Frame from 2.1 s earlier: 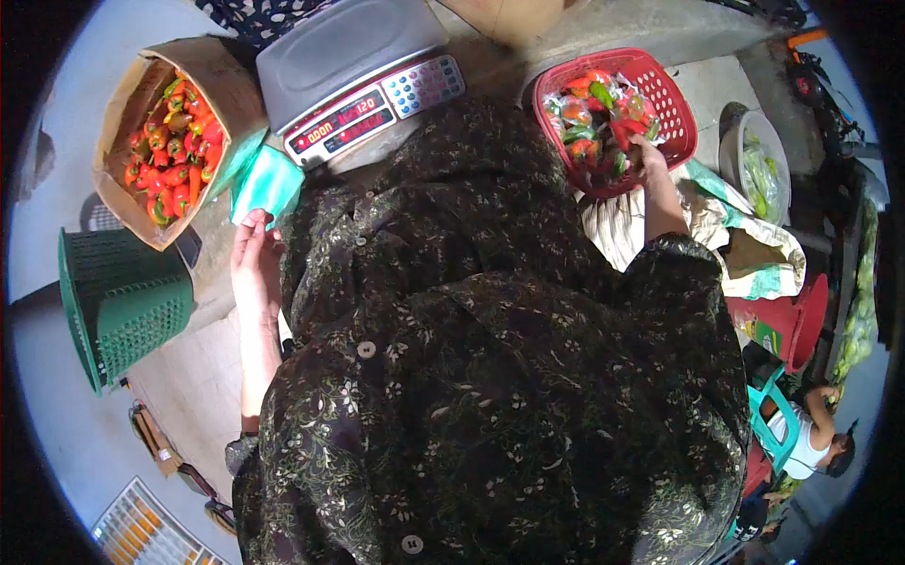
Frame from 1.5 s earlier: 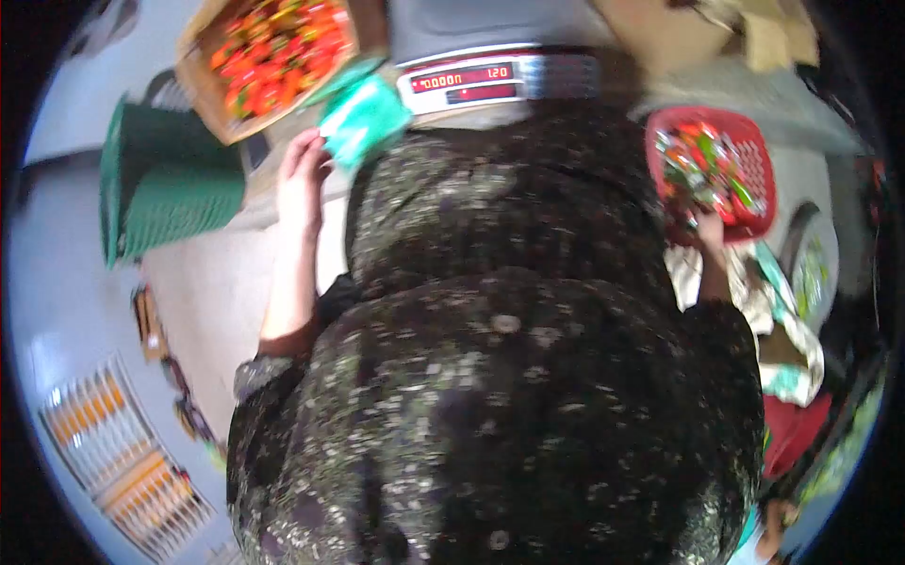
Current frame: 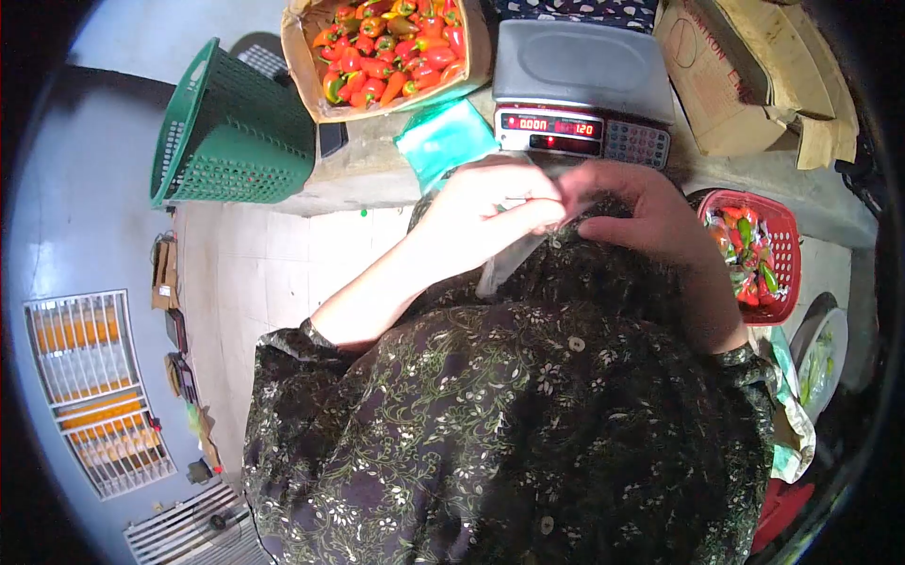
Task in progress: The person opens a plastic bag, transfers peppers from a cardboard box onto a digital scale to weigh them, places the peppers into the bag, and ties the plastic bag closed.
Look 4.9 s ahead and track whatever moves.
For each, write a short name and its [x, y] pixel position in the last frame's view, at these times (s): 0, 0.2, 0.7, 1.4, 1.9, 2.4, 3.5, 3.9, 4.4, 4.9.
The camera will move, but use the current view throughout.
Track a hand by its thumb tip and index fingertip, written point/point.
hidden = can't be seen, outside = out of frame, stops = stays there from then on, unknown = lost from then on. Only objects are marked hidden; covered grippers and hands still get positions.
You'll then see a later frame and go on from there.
clear plastic bag: [516, 251] [563, 210] [481, 193] [531, 201] [531, 222] [504, 207] [544, 232] [533, 199] [533, 210] [532, 216]
left hand: [554, 213]/[548, 215] [533, 199]/[534, 193] [371, 107]/[396, 126] [508, 156]/[497, 141] [562, 137]/[549, 111] [606, 214]/[628, 151] [551, 226]/[547, 204] [507, 179]/[498, 180] [491, 207]/[482, 210] [519, 180]/[510, 196]
right hand: [588, 220]/[572, 194] [584, 195]/[585, 216] [558, 263]/[567, 257] [557, 209]/[556, 197] [562, 149]/[548, 168] [548, 175]/[538, 153] [546, 160]/[562, 176] [565, 167]/[564, 176] [565, 170]/[563, 189] [560, 176]/[564, 193]

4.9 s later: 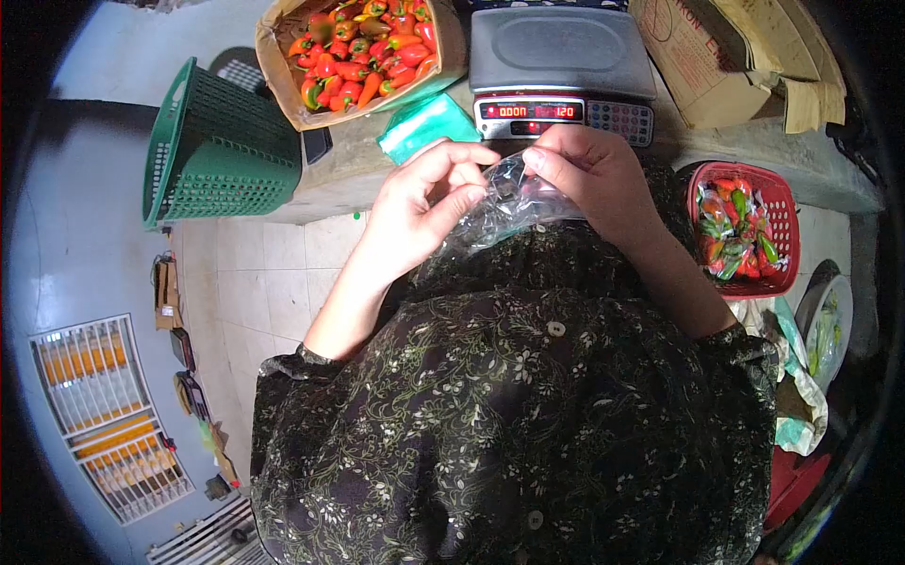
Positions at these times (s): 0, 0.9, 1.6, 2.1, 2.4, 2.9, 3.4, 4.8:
clear plastic bag: [506, 202] [522, 145] [512, 147] [500, 183] [499, 170] [483, 168] [491, 164] [526, 160]
left hand: [488, 167]/[482, 184] [504, 201]/[486, 197] [518, 204]/[502, 176] [505, 198]/[488, 203] [518, 227]/[504, 216] [444, 158]/[437, 145] [455, 151]/[449, 141] [488, 148]/[490, 131]
right hand: [530, 158]/[538, 176] [497, 201]/[506, 195] [514, 187]/[520, 173] [510, 190]/[513, 186] [505, 203]/[514, 213] [530, 186]/[535, 190] [540, 167]/[530, 182] [539, 157]/[543, 156]

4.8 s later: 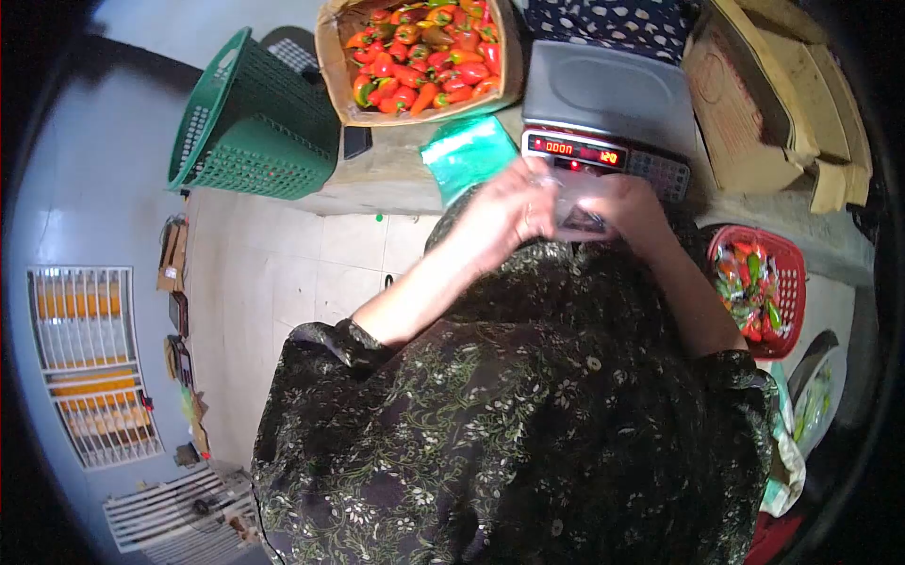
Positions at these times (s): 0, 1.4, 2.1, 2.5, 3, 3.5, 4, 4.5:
left hand: [548, 189]/[551, 172] [452, 2]/outside [450, 8]/outside [443, 10]/outside outside outside outside outside
right hand: [587, 202]/[590, 202] [603, 236]/[584, 228] [603, 231]/[585, 222] [599, 229]/[583, 221] [603, 230]/[586, 221] [600, 230]/[584, 222] [603, 228]/[586, 219] [598, 222]/[582, 215]

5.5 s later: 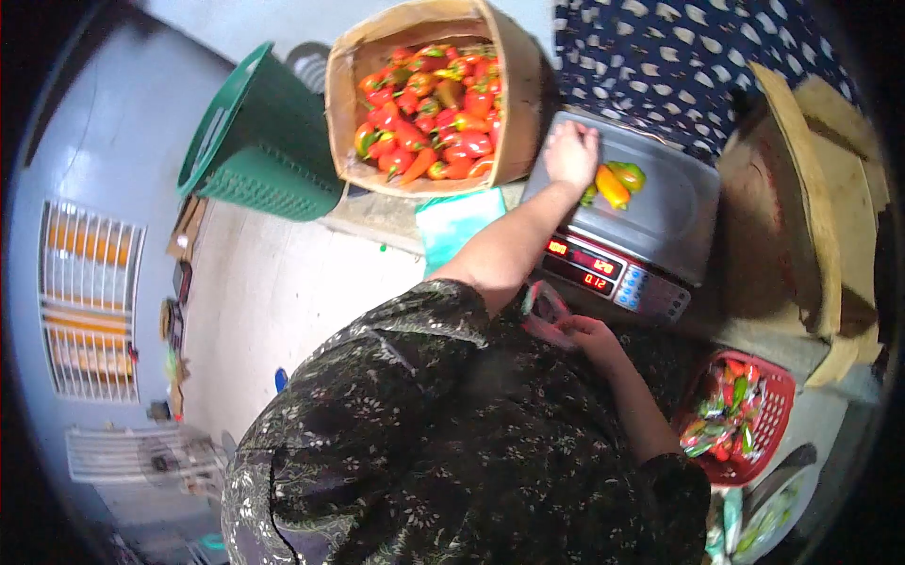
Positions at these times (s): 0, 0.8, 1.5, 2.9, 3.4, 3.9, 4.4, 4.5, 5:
red pepper: hidden hidden hidden hidden [423, 98] [646, 203] [662, 206] stops
left hand: [593, 135]/[581, 135] [365, 187]/[350, 185] [369, 214]/[370, 206] [392, 196]/[393, 175] [424, 112]/[420, 90] [659, 204]/[652, 185] [647, 184]/[651, 149] [591, 153]/[595, 123] [447, 144]/[438, 125]
right hand: [570, 340]/[556, 328] [570, 332]/[563, 315] [563, 323]/[559, 311] [562, 323]/[554, 314] [558, 333]/[548, 316] [556, 330]/[547, 318] [544, 345]/[532, 330] stops

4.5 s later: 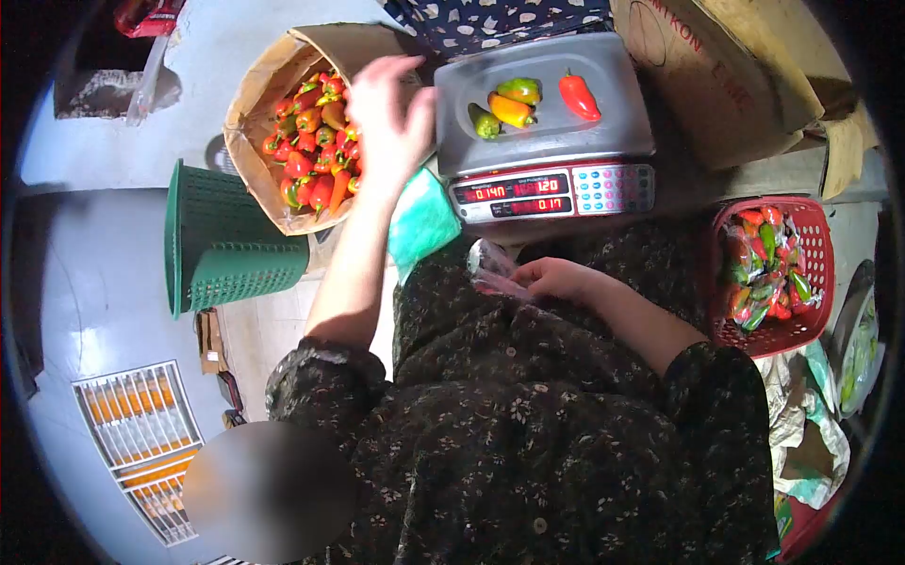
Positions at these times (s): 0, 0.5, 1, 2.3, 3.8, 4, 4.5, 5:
clear plastic bag: [498, 270] [499, 270] [504, 268] [501, 271] [516, 251] [516, 250] [513, 252] [511, 238]
slim green pepper: [484, 121] [484, 121] [484, 121] [484, 121] [484, 121] [483, 121] [495, 206] hidden
left hand: [433, 93]/[416, 65] [345, 160]/[329, 149] [315, 179]/[295, 168] [544, 139]/[543, 109] [498, 235]/[502, 211] [492, 147]/[463, 115] [485, 234]/[498, 194] [534, 258]/[537, 243]
right hand: [526, 298]/[508, 290] [527, 299]/[510, 287] [527, 294]/[512, 283] [529, 302]/[510, 288] [547, 264]/[531, 246] [541, 261]/[527, 239] [547, 254]/[532, 221] [537, 272]/[519, 247]

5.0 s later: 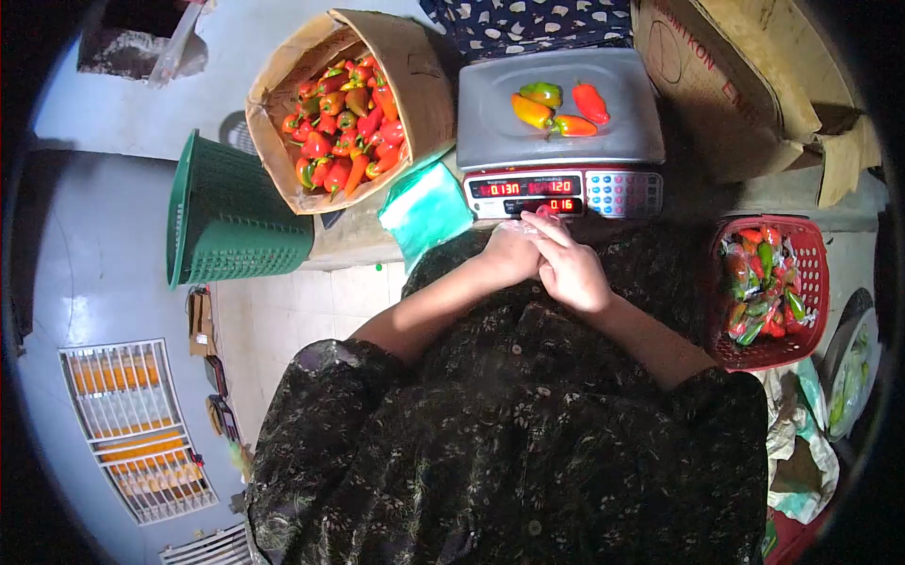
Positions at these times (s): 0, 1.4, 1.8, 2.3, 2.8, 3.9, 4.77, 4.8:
clear plastic bag: [526, 230] [593, 198] [590, 205] [680, 133] [509, 293] [531, 311] [518, 299] [517, 298]
yellow-orange pepper: [532, 112] [589, 204] [582, 221] [702, 171] hidden hidden hidden hidden
plump green pepper: [542, 95] hidden [569, 251] hidden hidden hidden hidden hidden
red pepper: [590, 102] [590, 102] [590, 102] [546, 81] [513, 284] hidden [567, 244] [568, 241]
orange-red pepper: [574, 126] [574, 126] [574, 126] [549, 114] [466, 283] [494, 331] hidden hidden
left hand: [545, 253]/[549, 239] [583, 227]/[596, 185] [559, 123]/[570, 101] [558, 94]/[558, 78] [489, 265]/[513, 267] [520, 313]/[536, 298] [562, 280]/[554, 244] [566, 276]/[556, 241]
right hand: [549, 263]/[535, 237] [594, 233]/[595, 174] [626, 209]/[614, 162] [704, 99]/[673, 46] [529, 307]/[496, 242] [508, 367]/[508, 346] [455, 388]/[438, 357] [452, 390]/[436, 357]

